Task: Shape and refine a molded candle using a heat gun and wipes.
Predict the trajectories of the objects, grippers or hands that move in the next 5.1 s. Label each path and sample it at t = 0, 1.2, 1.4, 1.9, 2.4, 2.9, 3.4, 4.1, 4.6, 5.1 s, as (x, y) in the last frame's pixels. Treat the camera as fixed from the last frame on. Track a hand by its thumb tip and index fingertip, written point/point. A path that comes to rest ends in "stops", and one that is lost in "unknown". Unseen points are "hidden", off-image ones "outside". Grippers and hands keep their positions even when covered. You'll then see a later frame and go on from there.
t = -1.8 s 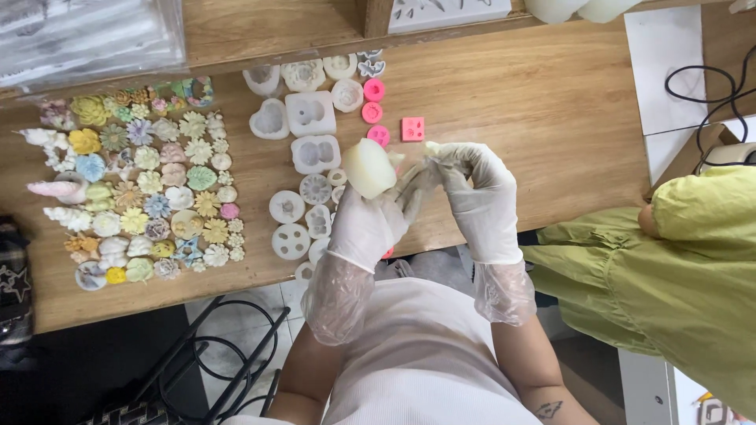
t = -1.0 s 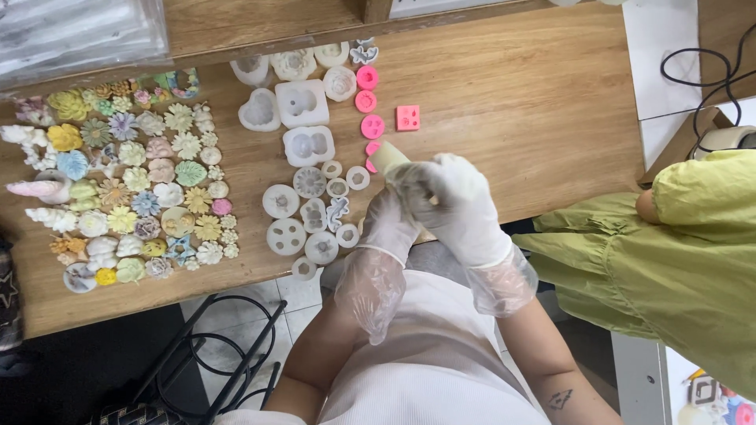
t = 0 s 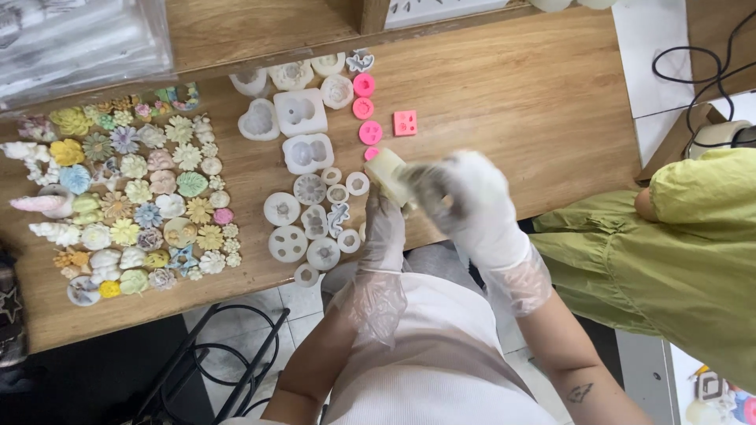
round cream silicone candle mold: (389, 175) (392, 188) (390, 175) (392, 168) (396, 175) (392, 174) (385, 179) (392, 190) (402, 207) (402, 200)
crumpled white wipe: hidden (430, 169) (433, 143) (441, 144) (449, 145) (459, 161) (457, 172) (491, 180) (490, 194) (448, 177)
left hand: (387, 197)/(387, 189) (385, 188)/(399, 191) (380, 182)/(400, 184) (387, 177)/(394, 162) (386, 177)/(405, 174) (399, 185)/(424, 182) (394, 185)/(411, 183) (400, 197)/(445, 169) (385, 188)/(403, 165) (387, 181)/(404, 161)
right hand: (429, 168)/(421, 162) (435, 166)/(429, 159) (432, 160)/(428, 153) (438, 175)/(434, 171) (443, 154)/(440, 145) (469, 154)/(465, 146) (455, 173)/(453, 166) (508, 169)/(510, 164) (489, 192)/(488, 176) (477, 193)/(469, 181)

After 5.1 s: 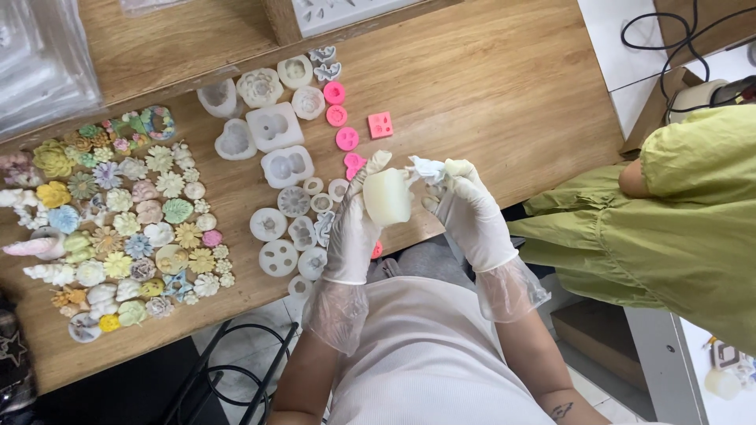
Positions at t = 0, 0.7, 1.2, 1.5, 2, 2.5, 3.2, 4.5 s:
round cream silicone candle mold: (386, 197) (371, 200) (376, 220) (384, 226) (378, 225) (370, 220) (389, 227) (395, 208)
crumpled white wipe: (429, 170) (423, 181) (424, 173) (416, 182) (410, 195) (420, 180) (421, 176) (411, 219)
left hand: (369, 179)/(385, 158) (332, 175)/(374, 167) (361, 200)/(383, 188) (363, 216)/(386, 199) (354, 213)/(392, 184) (352, 213)/(387, 181) (372, 225)/(395, 204) (427, 230)/(382, 159)
right hand: (458, 183)/(450, 171) (465, 167)/(431, 157) (439, 170)/(442, 159) (420, 188)/(431, 180) (421, 198)/(424, 186) (430, 182)/(451, 146) (437, 179)/(429, 173) (418, 212)/(416, 191)

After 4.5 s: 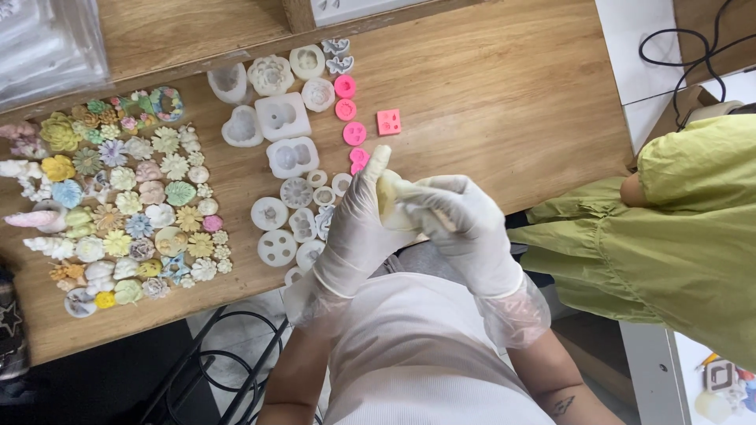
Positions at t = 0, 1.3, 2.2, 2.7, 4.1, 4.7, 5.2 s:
round cream silicone candle mold: (396, 203) (406, 221) (402, 213) (400, 198) (414, 217) (433, 242) (432, 218)
crumpled white wipe: (410, 213) (489, 163) (452, 214) (443, 202) (459, 214) (481, 214) (498, 213)
left hand: (427, 227)/(385, 153) (431, 223)/(395, 167) (415, 211)/(396, 174) (423, 205)/(398, 169) (433, 217)/(419, 188) (451, 241)/(438, 214) (448, 219)/(436, 183)
right hand: (417, 207)/(416, 185) (475, 172)/(482, 148) (454, 220)/(462, 188) (442, 214)/(450, 187) (462, 221)/(468, 199) (441, 207)/(443, 188) (501, 204)/(511, 184)

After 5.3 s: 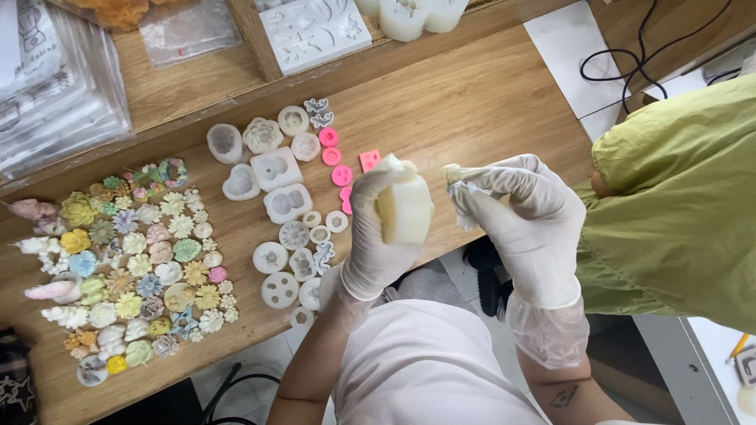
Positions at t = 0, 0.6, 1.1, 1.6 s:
round cream silicone candle mold: (404, 209) (377, 198) (423, 156) (402, 172)
crumpled white wipe: (462, 202) (476, 185) (484, 180) (471, 185)
left hand: (429, 219)/(396, 175) (318, 186)/(385, 177) (442, 199)/(405, 131) (424, 180)/(371, 124)
right hand: (462, 190)/(468, 178) (483, 179)/(472, 186) (493, 171)/(482, 159) (478, 175)/(474, 163)

